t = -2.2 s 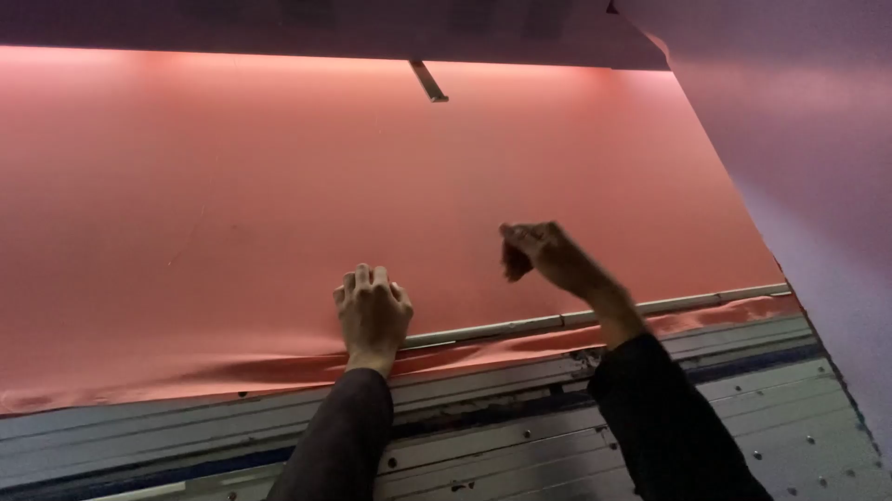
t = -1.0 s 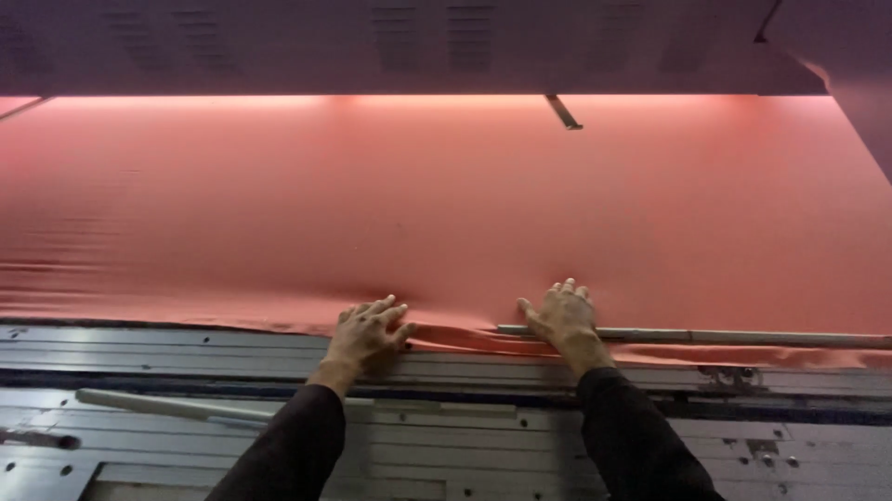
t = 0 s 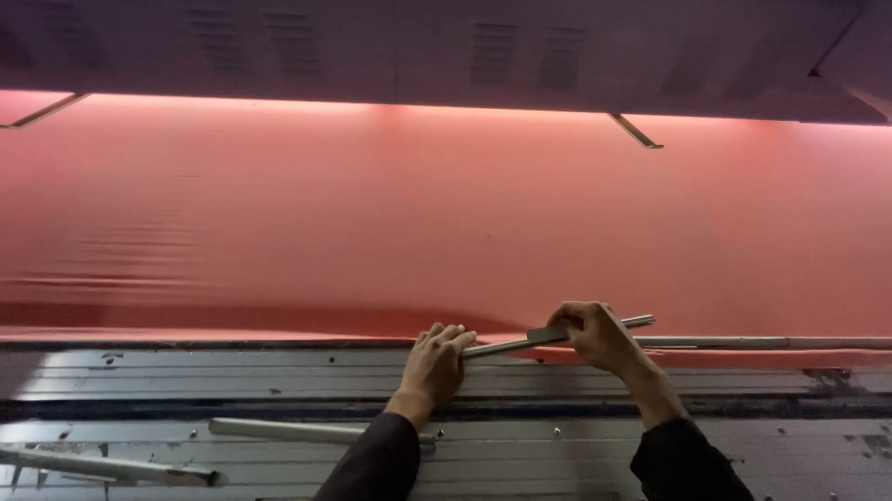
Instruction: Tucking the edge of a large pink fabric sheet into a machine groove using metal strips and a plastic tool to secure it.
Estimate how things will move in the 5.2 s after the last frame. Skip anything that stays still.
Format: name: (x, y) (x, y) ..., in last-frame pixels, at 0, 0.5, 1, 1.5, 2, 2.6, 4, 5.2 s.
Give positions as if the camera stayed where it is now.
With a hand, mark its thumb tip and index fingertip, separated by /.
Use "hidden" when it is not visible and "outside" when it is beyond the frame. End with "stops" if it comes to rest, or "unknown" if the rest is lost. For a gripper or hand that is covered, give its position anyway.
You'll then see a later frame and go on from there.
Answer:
large pink fabric sheet: (446, 230) (413, 222) (414, 224) (447, 228) (427, 229) (429, 225) (477, 229) (499, 229)
metal clamping strip: (557, 335) (559, 347) (523, 295) (521, 296) (521, 296) (521, 296) (519, 312) (526, 340)
left hand: (460, 350)/(475, 335) (463, 345)/(463, 344) (469, 353)/(475, 340) (478, 347)/(471, 347) (474, 339)/(469, 342) (463, 335)/(471, 317) (484, 341)/(468, 358) (504, 293)/(479, 271)
right hand: (562, 324)/(550, 329) (561, 354)/(555, 345) (511, 306)/(507, 285) (493, 335)/(491, 338) (489, 342)/(488, 339) (480, 345)/(478, 321) (494, 274)/(502, 297) (507, 302)/(520, 286)

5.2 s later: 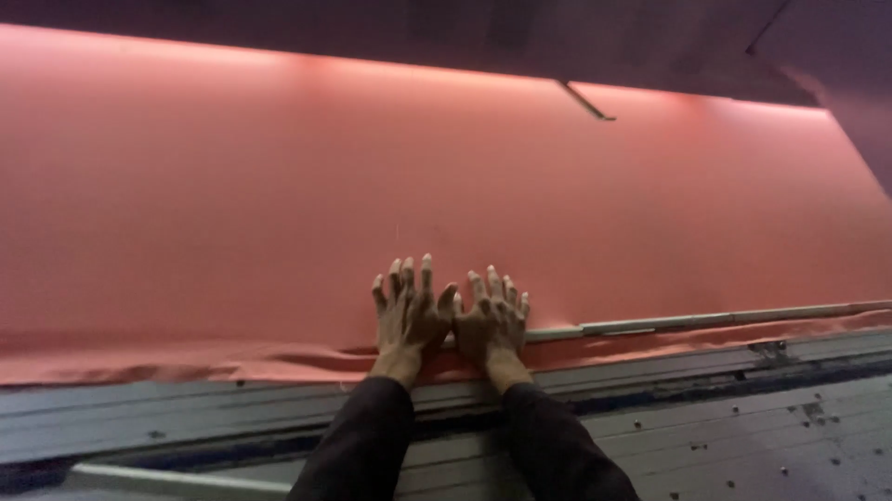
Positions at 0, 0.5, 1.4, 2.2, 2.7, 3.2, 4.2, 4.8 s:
large pink fabric sheet: (446, 209) (446, 209) (446, 209) (227, 204) (172, 216) (83, 212) (57, 211) (163, 209)
metal clamping strip with blue end: (188, 483) (188, 483) (188, 483) (188, 483) (209, 482) (200, 423) (289, 305) (280, 304)
left hand: (454, 286)/(424, 260) (441, 289)/(419, 268) (441, 293)/(432, 288) (209, 353)/(211, 331) (132, 329)/(164, 314) (86, 338)/(112, 315) (195, 366)/(192, 369) (191, 360)/(183, 366)
right hand: (458, 295)/(471, 275) (607, 161)/(593, 218) (450, 292)/(466, 279) (248, 371)/(285, 338) (229, 487)/(233, 467) (228, 429)/(232, 424) (273, 310)/(269, 300) (261, 311)/(254, 302)

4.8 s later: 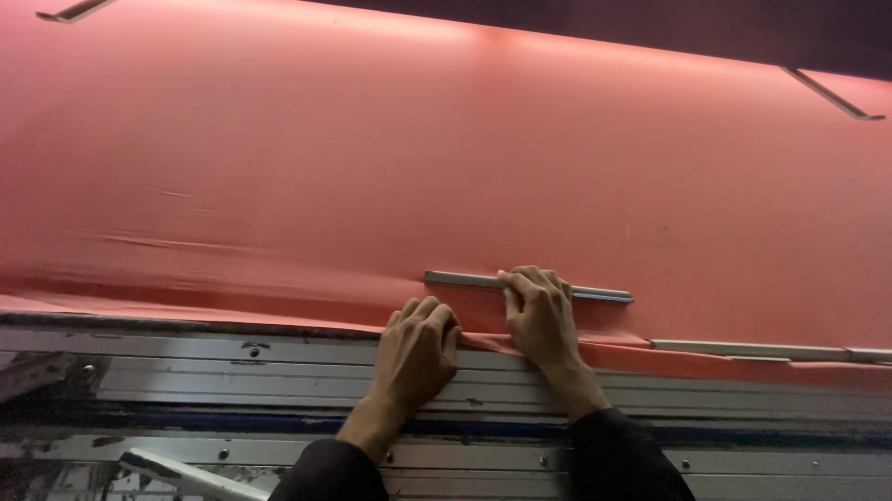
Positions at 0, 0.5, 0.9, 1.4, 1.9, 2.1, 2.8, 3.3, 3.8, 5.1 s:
large pink fabric sheet: (446, 188) (431, 173) (397, 173) (429, 191) (456, 263) (468, 281) (448, 232) (509, 246) (548, 192) (548, 192)
metal clamping strip with blue end: (528, 287) (527, 285) (527, 285) (527, 285) (527, 285) (527, 285) (522, 313) (532, 329) (527, 332) (531, 336)
left hand: (461, 330)/(451, 335) (455, 328)/(449, 328) (447, 334)/(450, 313) (449, 319)/(459, 297) (468, 328)/(448, 337) (466, 336)/(448, 347) (465, 347)/(449, 363) (460, 356)/(447, 372) (495, 276)/(477, 258) (477, 273)/(466, 277)
right hand: (505, 291)/(497, 282) (464, 346)/(458, 332) (464, 324)/(467, 328) (474, 322)/(467, 307) (470, 334)/(469, 336) (471, 339)/(470, 345) (483, 255)/(491, 280) (485, 279)/(516, 249) (484, 292)/(506, 257) (519, 303)/(542, 280)

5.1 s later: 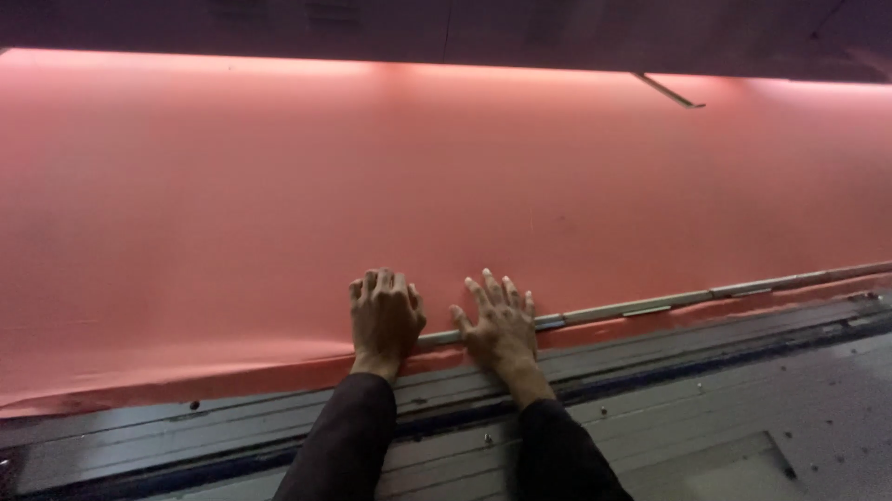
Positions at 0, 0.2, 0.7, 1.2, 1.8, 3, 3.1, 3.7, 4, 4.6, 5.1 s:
large pink fabric sheet: (446, 209) (446, 209) (446, 209) (125, 267) (81, 246) (116, 256) (128, 258) (151, 247) (100, 238) (186, 221) (186, 221)
metal clamping strip with dark end: outside outside outside outside (257, 309) (262, 343) (268, 349) (244, 364) (246, 370) (244, 377) (270, 366)
left hand: (411, 289)/(402, 294) (413, 295)/(405, 292) (218, 362)/(196, 333) (144, 377)/(146, 348) (187, 402)/(198, 389) (220, 371)/(207, 379) (224, 370)/(213, 377) (211, 378)/(202, 390) (212, 406)/(189, 414) (194, 301)/(178, 308) (199, 301)/(175, 306)
right hand: (453, 308)/(470, 284) (453, 302)/(468, 279) (433, 312)/(447, 292) outside (255, 307)/(248, 304) (229, 296)/(257, 312) (230, 303)/(258, 317) (167, 327)/(226, 284) (186, 337)/(232, 290) (221, 336)/(238, 292) (207, 326)/(233, 304)

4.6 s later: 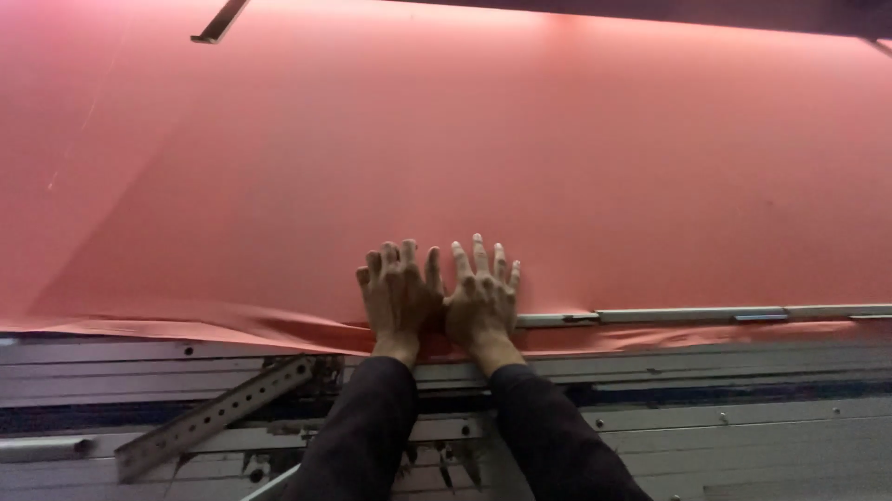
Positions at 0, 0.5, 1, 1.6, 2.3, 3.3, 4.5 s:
left hand: (440, 244)/(418, 248) (434, 244)/(409, 245) (422, 245)/(409, 251) (414, 254)/(406, 259) (421, 252)/(417, 264) (407, 251)/(402, 259) (427, 252)/(409, 254)
right hand: (450, 277)/(458, 239) (438, 267)/(451, 249) (487, 271)/(487, 259) (516, 248)/(518, 307) (467, 268)/(482, 290) (644, 255)/(658, 227) (504, 250)/(534, 233)

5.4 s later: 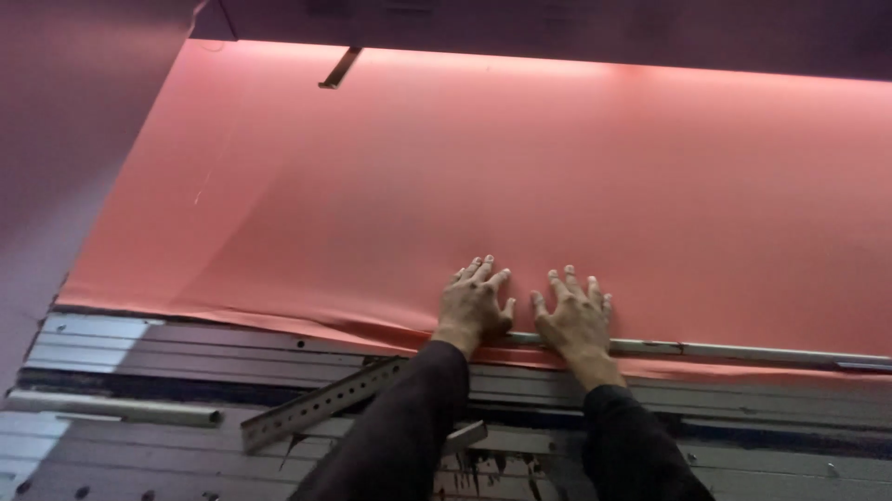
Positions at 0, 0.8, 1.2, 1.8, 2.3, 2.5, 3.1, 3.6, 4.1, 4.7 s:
large pink fabric sheet: (495, 202) (513, 209) (474, 211) (400, 199) (414, 200) (426, 194) (458, 216) (459, 213) (477, 199) (473, 201)
metal clamping strip: (464, 436) outside (372, 290) (377, 269) (384, 275) (387, 273) (357, 317) (358, 321) (346, 325) (344, 323)
left hand: (514, 297)/(508, 270) (304, 333)/(319, 307) (318, 327)/(321, 322) (293, 334)/(298, 338) (289, 321)/(290, 323) (313, 305)/(299, 300) (320, 338)/(304, 341) (320, 327)/(307, 336) (314, 337)/(304, 340) (331, 253)/(319, 244)
right hand: (537, 289)/(555, 272) (399, 454)/(390, 444) (405, 296)/(398, 282) (371, 240)/(389, 258) (370, 244)/(390, 252) (374, 239)/(390, 250) (350, 251)/(368, 273) (334, 257)/(374, 257) (319, 278)/(360, 248) (335, 288)/(364, 254)

